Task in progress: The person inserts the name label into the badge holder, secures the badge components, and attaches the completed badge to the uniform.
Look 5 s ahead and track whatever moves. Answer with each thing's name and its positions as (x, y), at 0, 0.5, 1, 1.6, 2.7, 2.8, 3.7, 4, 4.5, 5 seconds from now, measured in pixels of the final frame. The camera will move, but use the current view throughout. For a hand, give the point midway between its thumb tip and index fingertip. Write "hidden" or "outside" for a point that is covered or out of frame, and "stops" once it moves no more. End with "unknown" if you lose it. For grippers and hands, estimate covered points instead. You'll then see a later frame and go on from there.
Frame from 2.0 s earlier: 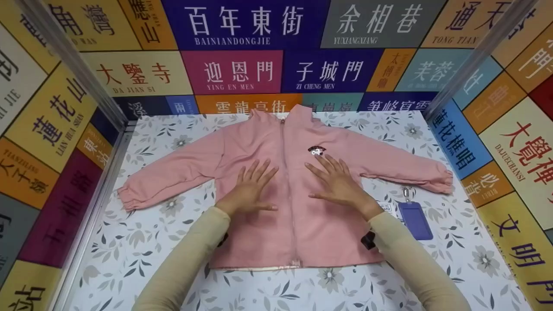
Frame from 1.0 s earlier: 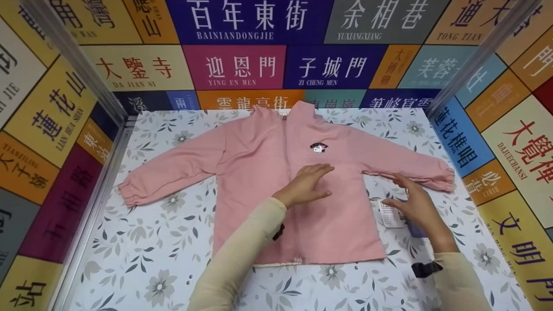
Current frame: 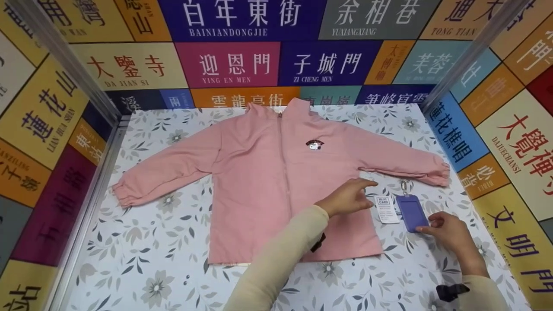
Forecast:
blue badge holder frame with clear window: (412, 213) (413, 213) (415, 213) (416, 212) (411, 204) (407, 200) (326, 182) (308, 181) (286, 180) (282, 181)
blue badge holder back cover: (412, 213) (413, 213) (415, 213) (416, 212) (411, 204) (407, 200) (326, 182) (308, 181) (286, 180) (282, 181)
metal badge clip with clear strap: (405, 187) (406, 187) (406, 187) (406, 186) (403, 175) (398, 171) (315, 152) (297, 151) (279, 150) (277, 151)
left hand: (380, 190) (387, 199) (387, 201) unknown
right hand: (427, 221) (426, 223) (427, 224) (429, 221) (431, 209) (426, 205) (344, 186) (326, 184) (304, 188) (301, 190)

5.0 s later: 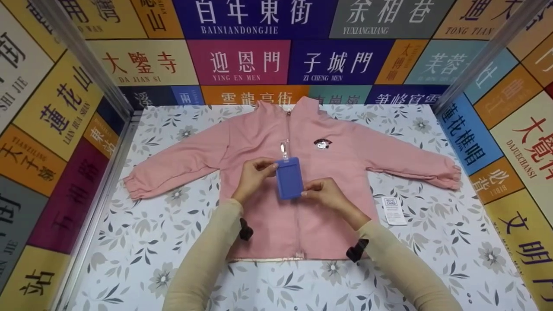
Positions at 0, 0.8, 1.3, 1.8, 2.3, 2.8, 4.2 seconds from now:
metal badge clip with clear strap: (284, 149) (285, 148) (286, 146) (292, 145) (294, 146) (295, 148) (294, 153)
left hand: (282, 160) (283, 160) (285, 160) (288, 158) (290, 160) (290, 157) (293, 149)
right hand: (307, 189) (307, 182) (310, 155) (302, 144) (298, 143) (300, 142) (300, 150)

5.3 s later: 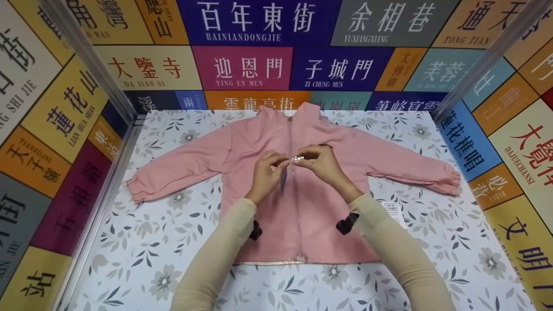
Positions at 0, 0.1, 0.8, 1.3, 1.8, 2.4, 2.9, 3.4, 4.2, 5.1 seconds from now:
metal badge clip with clear strap: (298, 158) (298, 158) (296, 157) (296, 156) (298, 155) (299, 154) (298, 155) (298, 155) (315, 159) (316, 165)
left hand: (296, 155) (296, 155) (290, 152) (288, 149) (286, 153) (289, 168) (293, 174) (291, 175) (278, 168) (278, 166)
right hand: (299, 155) (299, 155) (298, 155) (300, 152) (302, 151) (303, 150) (302, 151) (302, 151) (319, 155) (320, 161)

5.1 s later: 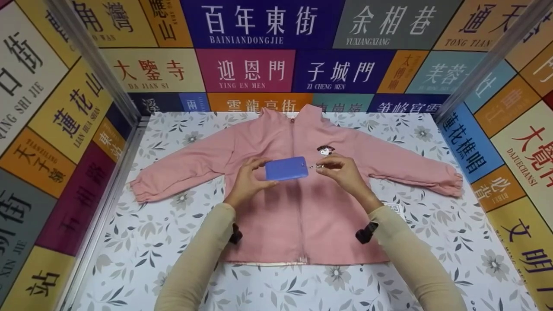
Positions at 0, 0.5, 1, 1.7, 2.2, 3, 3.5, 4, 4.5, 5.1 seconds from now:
blue badge holder frame with clear window: (286, 168) (287, 169) (286, 172) (287, 182) (288, 184) (287, 184) (288, 183) (286, 183) (288, 185) (290, 186)
blue badge holder back cover: (286, 168) (287, 169) (286, 172) (287, 182) (288, 184) (287, 184) (288, 183) (286, 183) (288, 185) (290, 186)
left hand: (280, 167) (282, 167) (281, 170) (281, 179) stops
right hand: (322, 163) (322, 166) (324, 166) (324, 167) (325, 168) (326, 166) (321, 159) (305, 172) (304, 184) (306, 186)

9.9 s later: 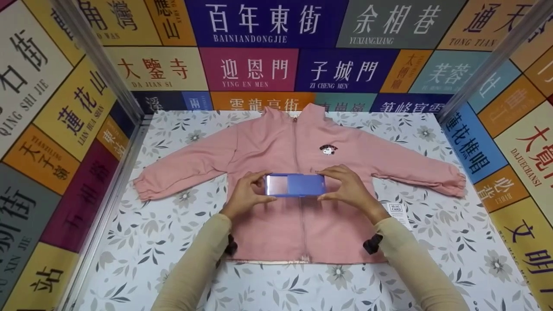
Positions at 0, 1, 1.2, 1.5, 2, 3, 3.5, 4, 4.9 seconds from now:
blue badge holder back cover: (307, 184) (320, 181) (321, 182) (320, 186) stops
right hand: (324, 182) (337, 180) (338, 180) (337, 183) (336, 186) (336, 187) (339, 180) (372, 183) (403, 199)

